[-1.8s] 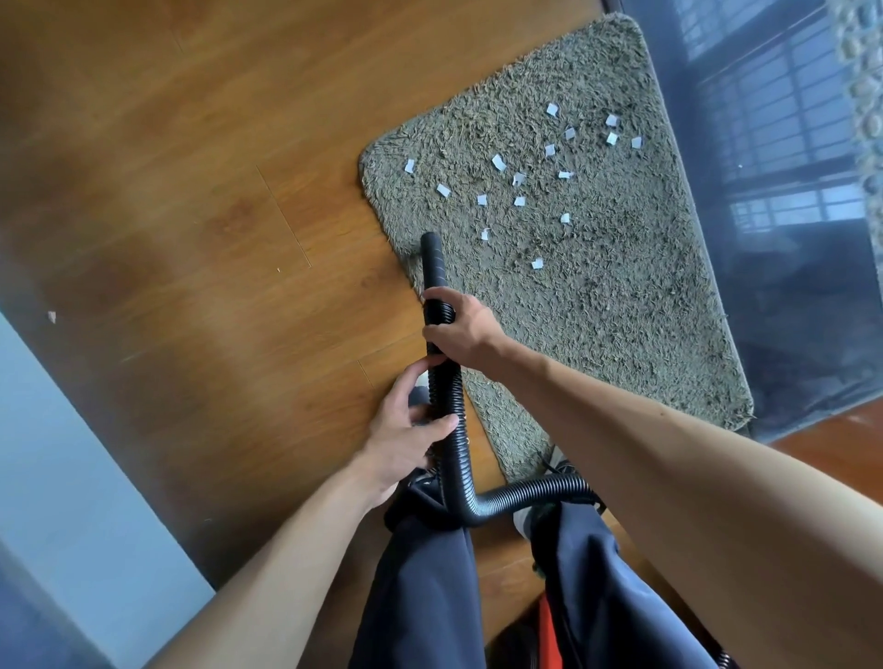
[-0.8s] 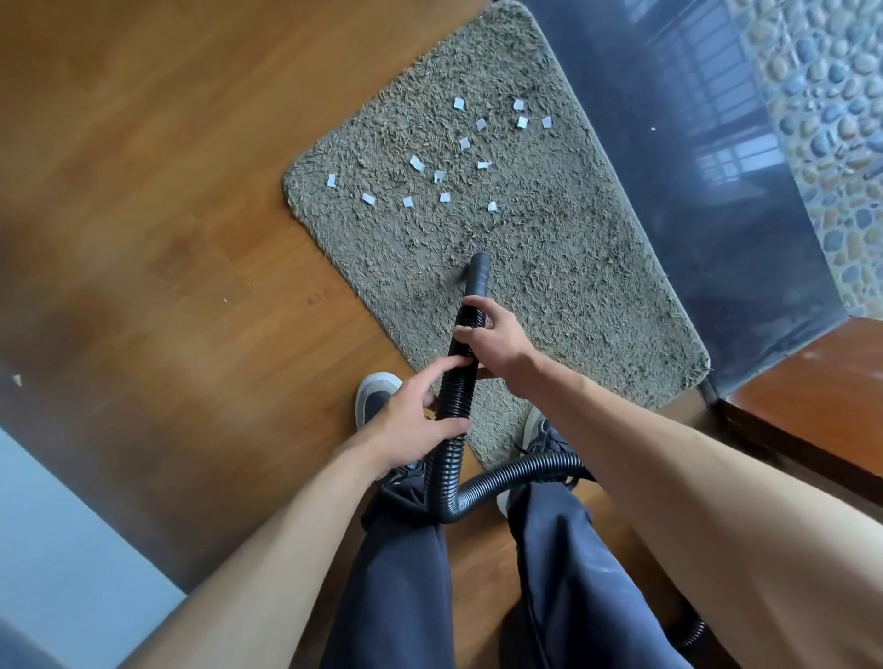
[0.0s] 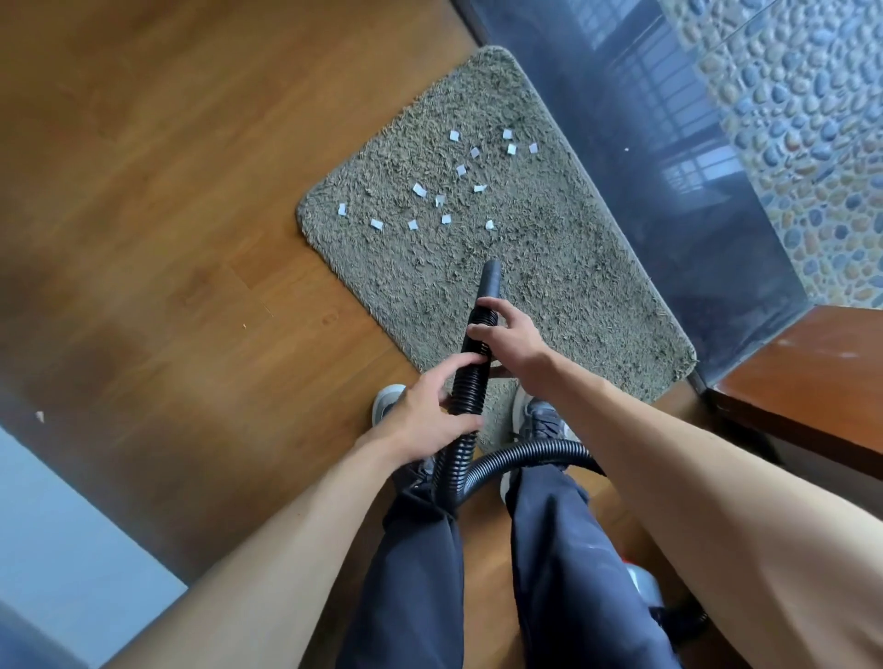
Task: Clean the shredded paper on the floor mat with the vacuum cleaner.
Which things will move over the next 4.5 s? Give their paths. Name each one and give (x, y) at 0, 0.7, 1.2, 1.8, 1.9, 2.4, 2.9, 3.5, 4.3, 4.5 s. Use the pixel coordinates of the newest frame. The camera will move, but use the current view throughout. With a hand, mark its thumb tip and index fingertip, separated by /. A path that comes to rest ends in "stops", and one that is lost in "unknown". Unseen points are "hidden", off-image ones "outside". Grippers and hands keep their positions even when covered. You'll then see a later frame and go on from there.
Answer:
black ribbed vacuum hose: (461, 435) (431, 377) (440, 362) (413, 363) (407, 366) (406, 366) (418, 355) (383, 373) (355, 355) (365, 359)
left hand: (481, 419)/(487, 358) (469, 349)/(481, 292) (476, 332)/(491, 279) (445, 330)/(457, 276) (439, 332)/(450, 275) (431, 331)/(445, 271) (459, 314)/(477, 263) (399, 346)/(394, 288) (365, 328)/(347, 260) (376, 331)/(370, 271)
right hand: (472, 331)/(475, 301) (472, 272)/(478, 251) (476, 262)/(479, 245) (444, 256)/(452, 235) (435, 260)/(440, 237) (431, 257)/(438, 233) (465, 249)/(472, 230) (382, 278)/(380, 249) (347, 268)/(338, 240) (360, 265)/(353, 237)

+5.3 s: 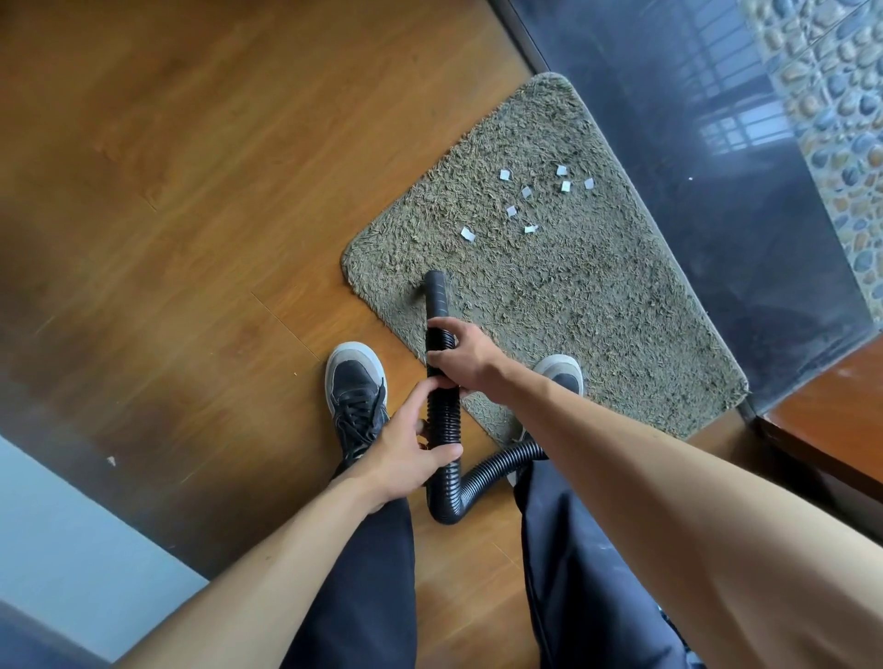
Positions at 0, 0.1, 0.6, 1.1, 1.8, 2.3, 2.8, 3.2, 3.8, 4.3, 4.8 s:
black ribbed vacuum hose: (444, 462) (443, 463) (453, 445) (462, 431) (487, 433) (480, 421) (478, 414) (480, 409) (489, 404) (507, 400) (520, 399)
left hand: (462, 442)/(458, 378) (459, 442)/(455, 381) (476, 420)/(481, 356) (492, 390)/(500, 331) (536, 379)/(550, 322) (510, 359)/(524, 302) (503, 364)/(512, 290) (506, 356)/(519, 282) (523, 350)/(539, 282) (548, 340)/(563, 274) (568, 334)/(586, 271)
right hand: (433, 355)/(428, 318) (430, 357)/(423, 317) (458, 326)/(460, 288) (480, 297)/(483, 261) (528, 292)/(532, 262) (499, 275)/(505, 239) (485, 264)/(492, 229) (493, 257)/(498, 223) (521, 257)/(528, 224) (543, 249)/(549, 213) (567, 245)/(572, 212)

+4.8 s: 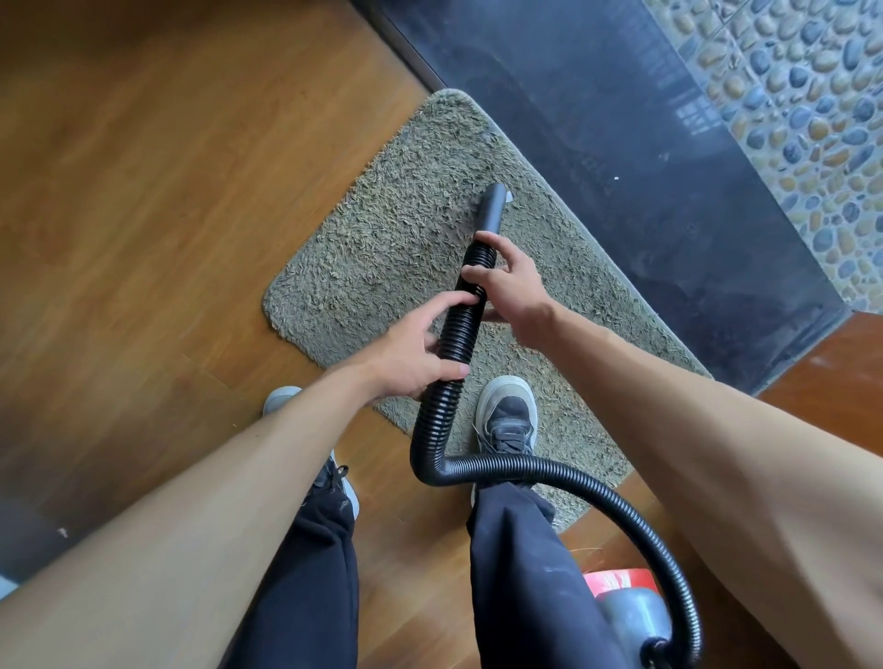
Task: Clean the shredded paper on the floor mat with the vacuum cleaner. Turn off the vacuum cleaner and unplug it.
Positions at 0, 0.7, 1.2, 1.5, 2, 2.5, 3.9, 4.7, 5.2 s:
black ribbed vacuum hose: (428, 444) (448, 477) (457, 526) (500, 622) outside outside outside outside outside
left hand: (466, 371)/(481, 300) (474, 410)/(489, 338) (471, 436)/(491, 351) (497, 470)/(539, 371) (542, 604)/(641, 526) outside outside outside outside
right hand: (467, 272)/(473, 235) (473, 311)/(478, 278) (472, 318)/(478, 277) (516, 325)/(530, 275) (629, 437)/(675, 383) outside outside outside outside

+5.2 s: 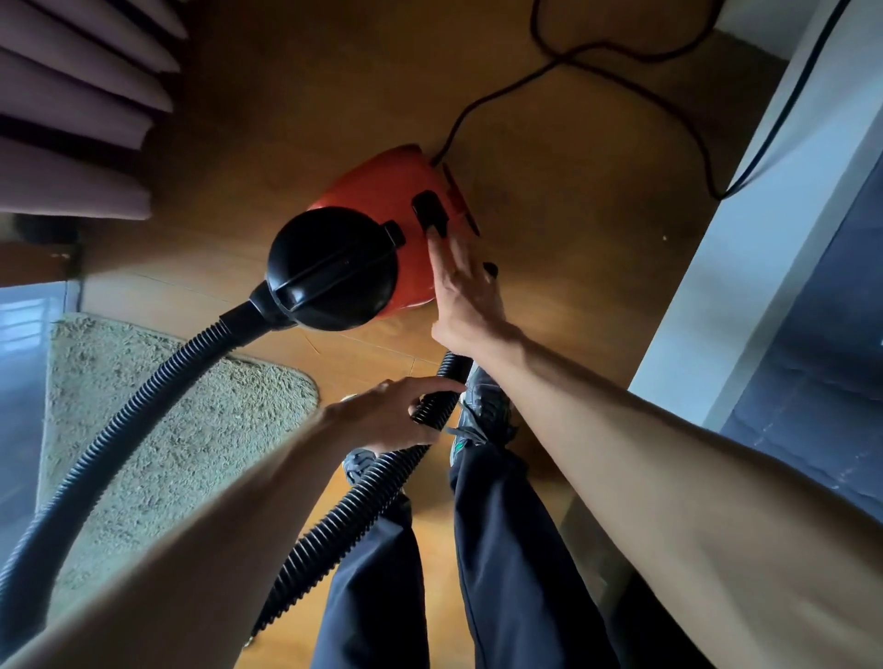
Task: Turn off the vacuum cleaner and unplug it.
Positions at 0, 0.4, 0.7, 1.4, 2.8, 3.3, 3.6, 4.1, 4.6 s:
black ribbed vacuum hose: (338, 531) (351, 533) (348, 546) (353, 557) (320, 529) (570, 239) stops
left hand: (440, 433)/(466, 380) (451, 429)/(480, 381) (453, 448)/(481, 394) (440, 493)/(465, 434) (394, 485)/(416, 436) (401, 456)/(390, 362) unknown
right hand: (452, 319)/(437, 226) (444, 302)/(433, 211) (459, 299)/(465, 218) (453, 389)/(466, 348) (441, 420)/(462, 391) (491, 434)/(533, 363) unknown

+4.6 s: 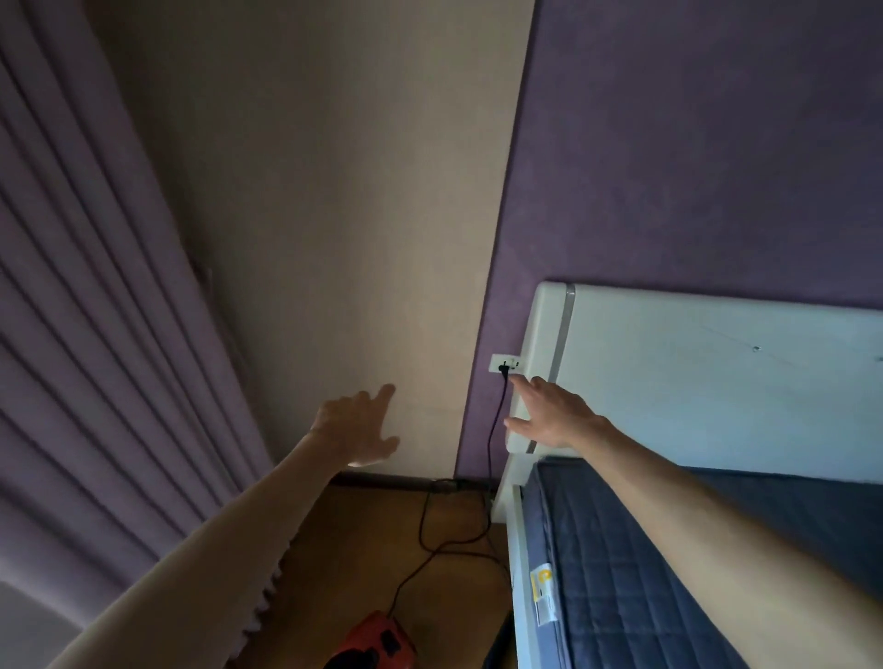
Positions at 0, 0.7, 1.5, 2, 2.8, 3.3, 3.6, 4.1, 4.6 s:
black power cord with plug: (498, 407) (498, 407) (499, 405) (497, 419) (489, 429) (444, 424) (412, 431) (334, 447) (244, 505)
left hand: (403, 433)/(393, 377) (484, 406)/(476, 373) (500, 431)/(489, 410) (495, 435)/(495, 428) (486, 446)/(491, 439) (452, 449)/(456, 441) (426, 456)/(428, 453) (353, 487)/(353, 479) (281, 527)/(278, 528)
right hand: (505, 418)/(511, 371) (518, 383)/(520, 356) (497, 380)/(505, 373) (498, 379)/(503, 370) (490, 383)/(496, 376) (438, 375)/(439, 376) (397, 381)/(397, 376) (295, 408)/(295, 402) (168, 493)/(162, 489)

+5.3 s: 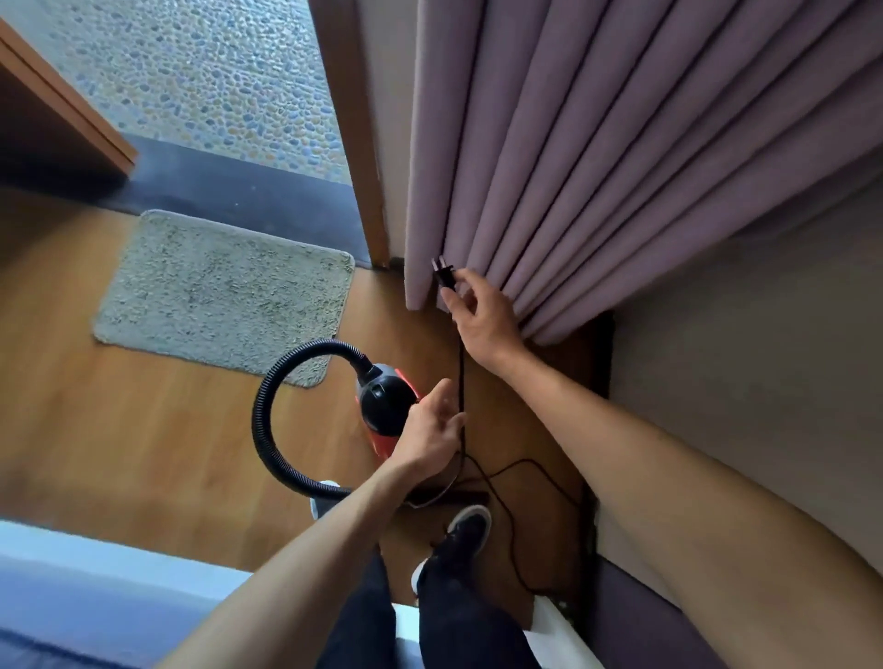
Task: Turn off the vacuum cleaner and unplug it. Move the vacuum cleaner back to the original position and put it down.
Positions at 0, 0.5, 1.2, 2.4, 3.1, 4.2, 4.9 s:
black ribbed vacuum hose: (265, 444) (265, 444) (265, 444) (265, 444) (212, 429) hidden hidden
red and black canister vacuum cleaner: (389, 410) (389, 410) (389, 410) (389, 410) (388, 413) outside hidden
black power cord with plug: (461, 352) (395, 388) (396, 423) (396, 421) (390, 416) outside hidden
left hand: (463, 412)/(458, 396) (407, 447)/(405, 439) (415, 459)/(412, 456) (311, 492)/(292, 504) (290, 465)/(270, 463) unknown
right hand: (442, 285)/(443, 283) (378, 350)/(379, 350) (379, 393)/(382, 383) (373, 395)/(379, 380) (360, 389)/(370, 384) unknown

